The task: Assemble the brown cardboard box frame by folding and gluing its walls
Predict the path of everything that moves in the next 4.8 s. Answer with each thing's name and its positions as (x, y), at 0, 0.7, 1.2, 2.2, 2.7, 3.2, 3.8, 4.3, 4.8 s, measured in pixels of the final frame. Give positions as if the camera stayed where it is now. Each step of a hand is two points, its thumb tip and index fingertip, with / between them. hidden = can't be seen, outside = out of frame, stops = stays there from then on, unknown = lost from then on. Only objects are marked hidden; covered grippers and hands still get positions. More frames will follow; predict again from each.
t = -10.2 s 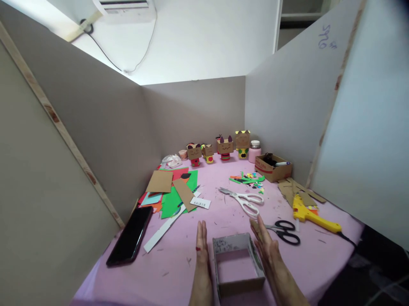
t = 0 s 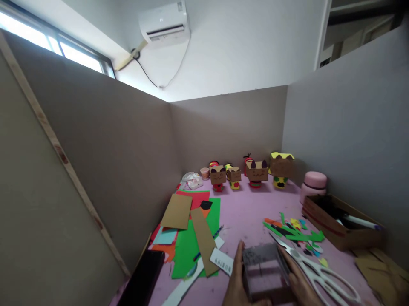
brown cardboard box frame: (266, 274) (280, 280) (272, 279) (259, 264) (258, 272) outside outside outside outside
white barcode label piece: (222, 261) (223, 261) (198, 248) stops
narrow brown cardboard strip: (204, 241) (203, 236) (200, 220) stops
left hand: (270, 296)/(240, 243) (233, 274)/(237, 259) (238, 260)/(239, 274) unknown
right hand: (285, 267)/(277, 247) (295, 269)/(292, 253) (291, 266)/(288, 249) (288, 262)/(279, 244) (285, 266)/(270, 246) outside/(286, 296) outside outside outside/(300, 288)

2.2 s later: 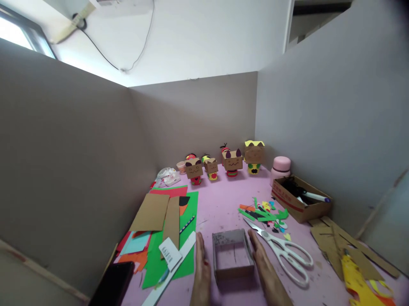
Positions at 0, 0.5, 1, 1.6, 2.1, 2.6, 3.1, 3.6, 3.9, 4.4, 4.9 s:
brown cardboard box frame: (233, 255) (231, 264) (244, 305) outside outside outside outside outside outside outside outside
right hand: (257, 248)/(251, 230) (255, 253)/(243, 235) (273, 296)/(257, 278) outside/(276, 297) outside/(264, 295) (286, 304)/(268, 268) (270, 278)/(249, 250) (260, 294)/(254, 262) (260, 292)/(252, 264) (262, 290)/(248, 266) outside/(272, 292)

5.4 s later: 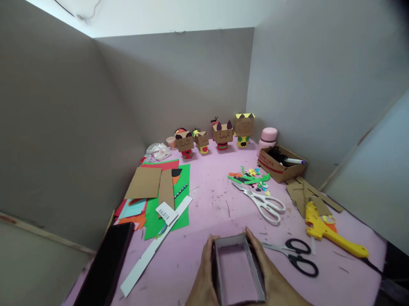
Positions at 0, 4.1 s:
right hand: outside/(247, 230) (248, 233)/(240, 232)

